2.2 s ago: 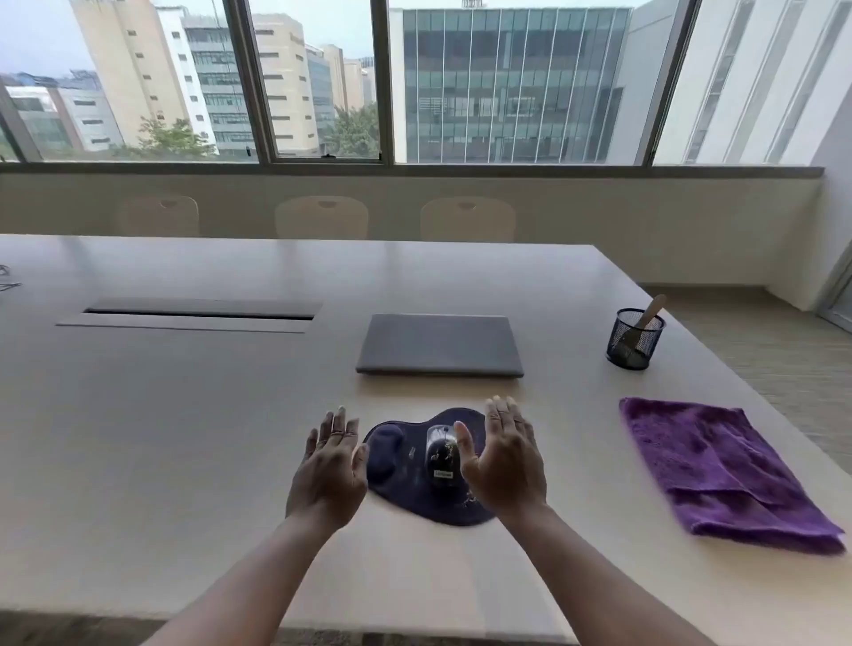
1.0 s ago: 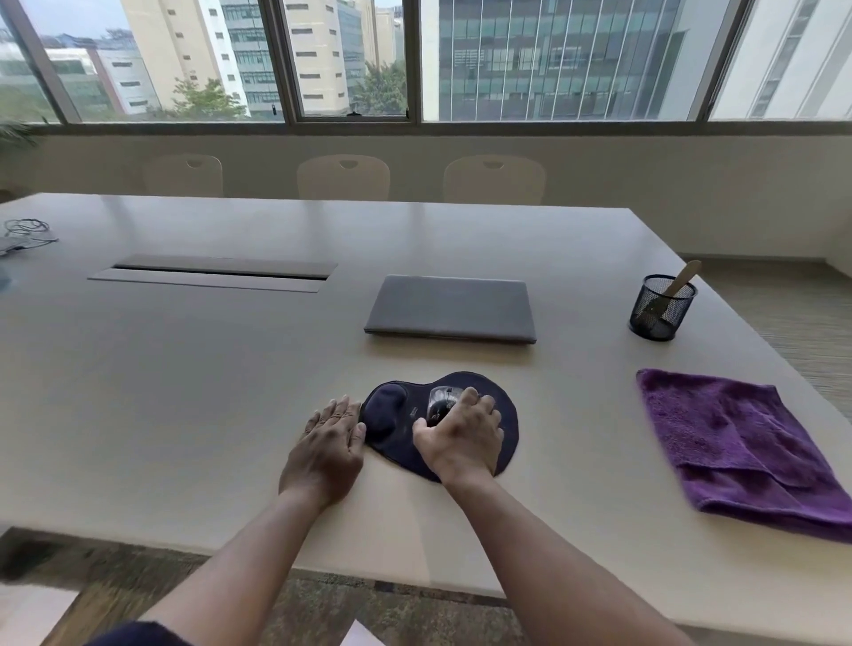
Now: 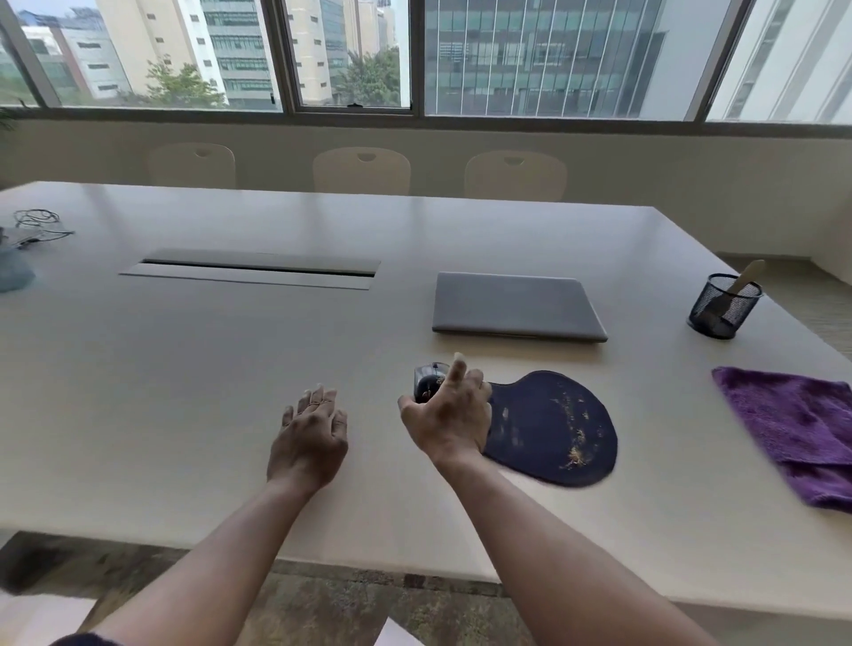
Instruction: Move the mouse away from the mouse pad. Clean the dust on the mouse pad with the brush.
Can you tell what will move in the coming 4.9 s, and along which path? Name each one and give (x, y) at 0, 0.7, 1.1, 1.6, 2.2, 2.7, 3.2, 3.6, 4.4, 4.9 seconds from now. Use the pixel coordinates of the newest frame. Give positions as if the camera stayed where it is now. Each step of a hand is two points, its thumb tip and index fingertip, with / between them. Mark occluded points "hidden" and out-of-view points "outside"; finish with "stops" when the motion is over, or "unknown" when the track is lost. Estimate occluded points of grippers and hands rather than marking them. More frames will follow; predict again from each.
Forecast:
black and silver computer mouse: (430, 388) (390, 402) (392, 404) (395, 398) stops
wooden-handled brush: (732, 290) (732, 290) (732, 290) (732, 290) (732, 290) (732, 290) (740, 285) (722, 298) (756, 232) (649, 259)
left hand: (336, 409)/(328, 384) (331, 417)/(322, 389) (331, 416)/(322, 388) (346, 386)/(342, 360) (540, 321)/(535, 292) (708, 305)/(689, 279) (756, 319)/(693, 285) (749, 322)/(702, 291) (738, 310)/(693, 278) (619, 301)/(613, 285)
right hand: (409, 394)/(459, 359) (370, 405)/(421, 373) (374, 406)/(425, 380) (424, 377)/(472, 371) (631, 327)/(653, 331) (739, 288)/(750, 287) (764, 277)/(775, 268) (752, 271)/(756, 260) (770, 226)/(771, 222) (673, 236)/(671, 234)

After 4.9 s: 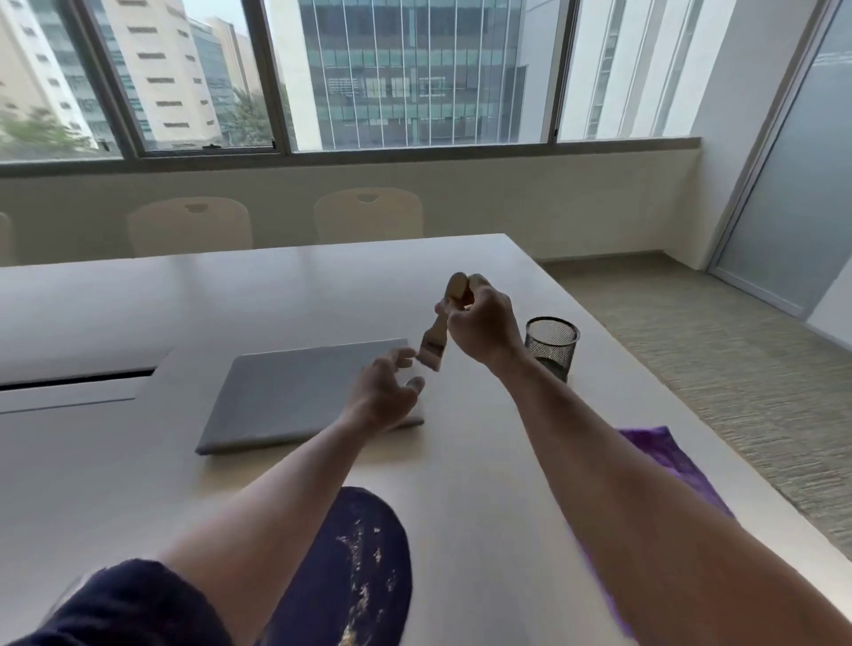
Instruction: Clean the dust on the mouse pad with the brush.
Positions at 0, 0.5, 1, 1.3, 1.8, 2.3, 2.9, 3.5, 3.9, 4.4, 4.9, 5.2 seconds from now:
wooden-handled brush: (442, 324) (353, 438) (331, 469) (331, 473) (343, 486) (348, 470) (341, 477) (357, 476) (368, 467) (381, 489) (360, 481) (350, 477)
left hand: (421, 378)/(416, 356) (295, 520)/(287, 472) outside/(234, 534) outside/(232, 555) outside/(236, 553) outside/(235, 583) outside/(238, 576) outside/(238, 579) stops
right hand: (452, 300)/(450, 298) (365, 421)/(349, 423) (315, 476)/(313, 477) (320, 485)/(318, 487) (338, 487)/(330, 487) (343, 472)/(334, 475) (345, 477)/(331, 478) (362, 473)/(352, 473) (369, 469)/(368, 473) (379, 484)/(370, 480) (363, 482)/(355, 482) (352, 478)/(343, 491)

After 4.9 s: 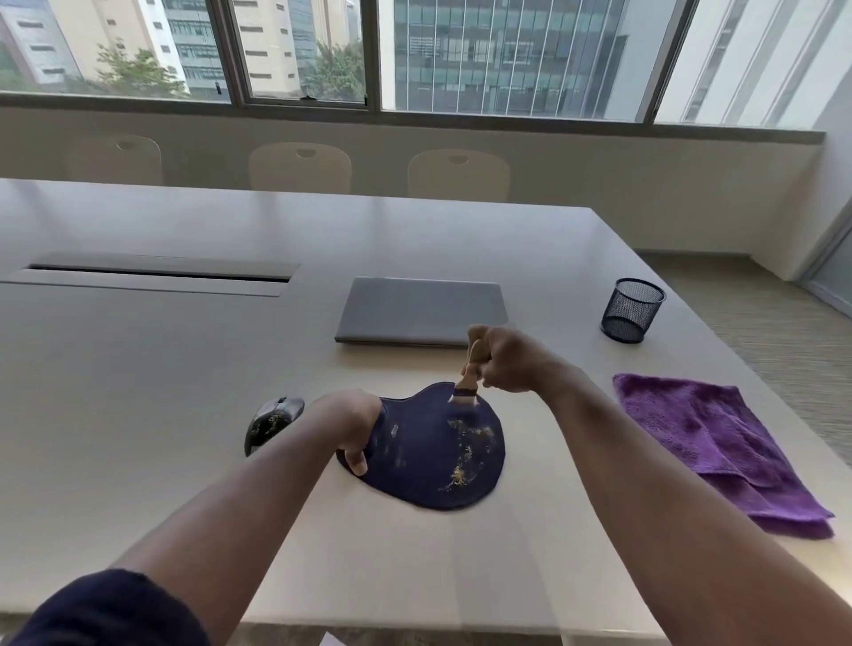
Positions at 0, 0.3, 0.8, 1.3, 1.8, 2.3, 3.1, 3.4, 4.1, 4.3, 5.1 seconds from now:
wooden-handled brush: (470, 374) (462, 369) (459, 390) (476, 383) (491, 404) (486, 386) (464, 413) (461, 410) (445, 433) (437, 431) (436, 439)
right hand: (479, 370)/(478, 364) (472, 365)/(471, 368) (471, 386)/(465, 379) (487, 380)/(483, 376) (494, 396)/(493, 382) (488, 383)/(489, 376) (472, 409)/(469, 399) (474, 405)/(467, 399) (460, 421)/(451, 416) (449, 422)/(444, 416) (449, 429)/(442, 425)

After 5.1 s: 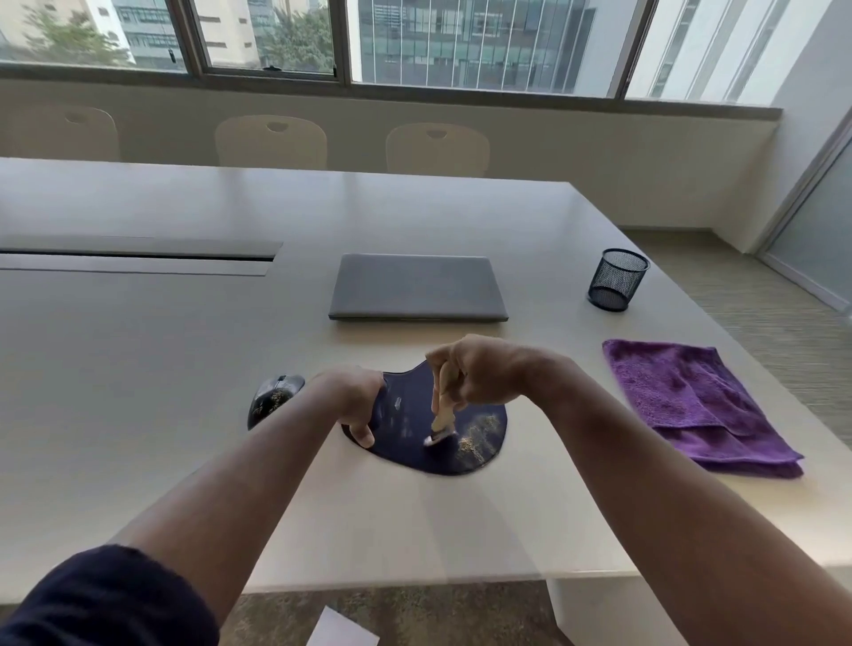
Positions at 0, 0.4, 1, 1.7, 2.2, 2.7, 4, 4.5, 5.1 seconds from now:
wooden-handled brush: (445, 406) (468, 405) (456, 405) (472, 390) (487, 401) (500, 371) (484, 398) (476, 402) (464, 417)
right hand: (456, 397)/(450, 393) (478, 396)/(471, 385) (471, 400)/(468, 386) (482, 385)/(481, 374) (492, 397)/(492, 377) (509, 369)/(510, 359) (492, 393)/(492, 377) (492, 394)/(488, 381) (469, 405)/(475, 387)

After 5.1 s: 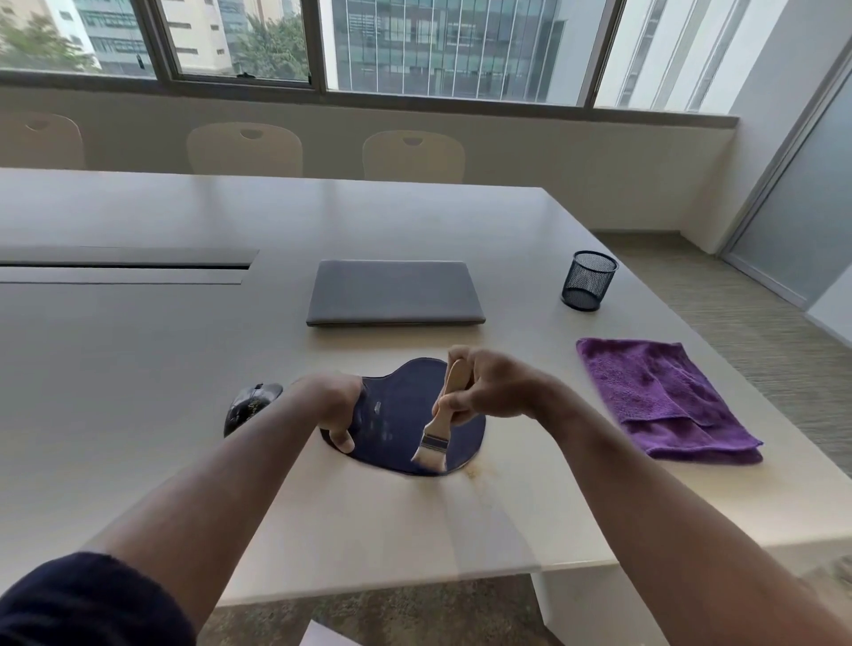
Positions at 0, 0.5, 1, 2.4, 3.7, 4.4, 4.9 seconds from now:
wooden-handled brush: (442, 418) (454, 408) (470, 388) (421, 407) (423, 343) (456, 364) (459, 367)
right hand: (446, 406)/(452, 388) (458, 400)/(465, 381) (469, 383)/(479, 366) (426, 401)/(432, 384) (430, 340)/(430, 331) (457, 362)/(454, 350) (459, 364)/(463, 357)

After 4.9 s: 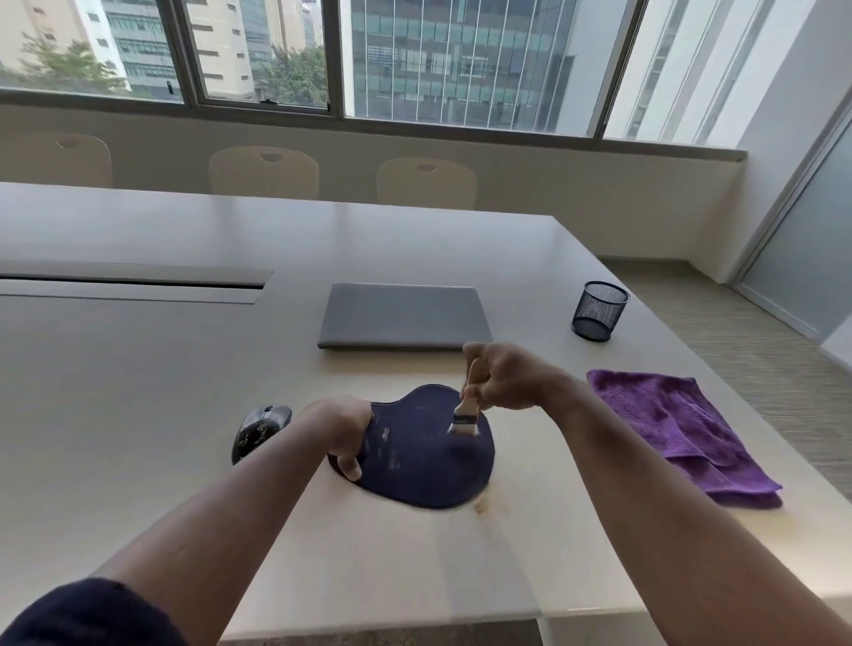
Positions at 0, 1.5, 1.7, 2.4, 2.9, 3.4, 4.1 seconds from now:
wooden-handled brush: (470, 397) (461, 428) (459, 416) (468, 396) (464, 430) (424, 425) (435, 370)
right hand: (470, 394)/(474, 387) (464, 418)/(463, 410) (462, 406)/(464, 396) (469, 391)/(472, 382) (464, 421)/(465, 404) (422, 410)/(425, 395) (436, 362)/(441, 356)

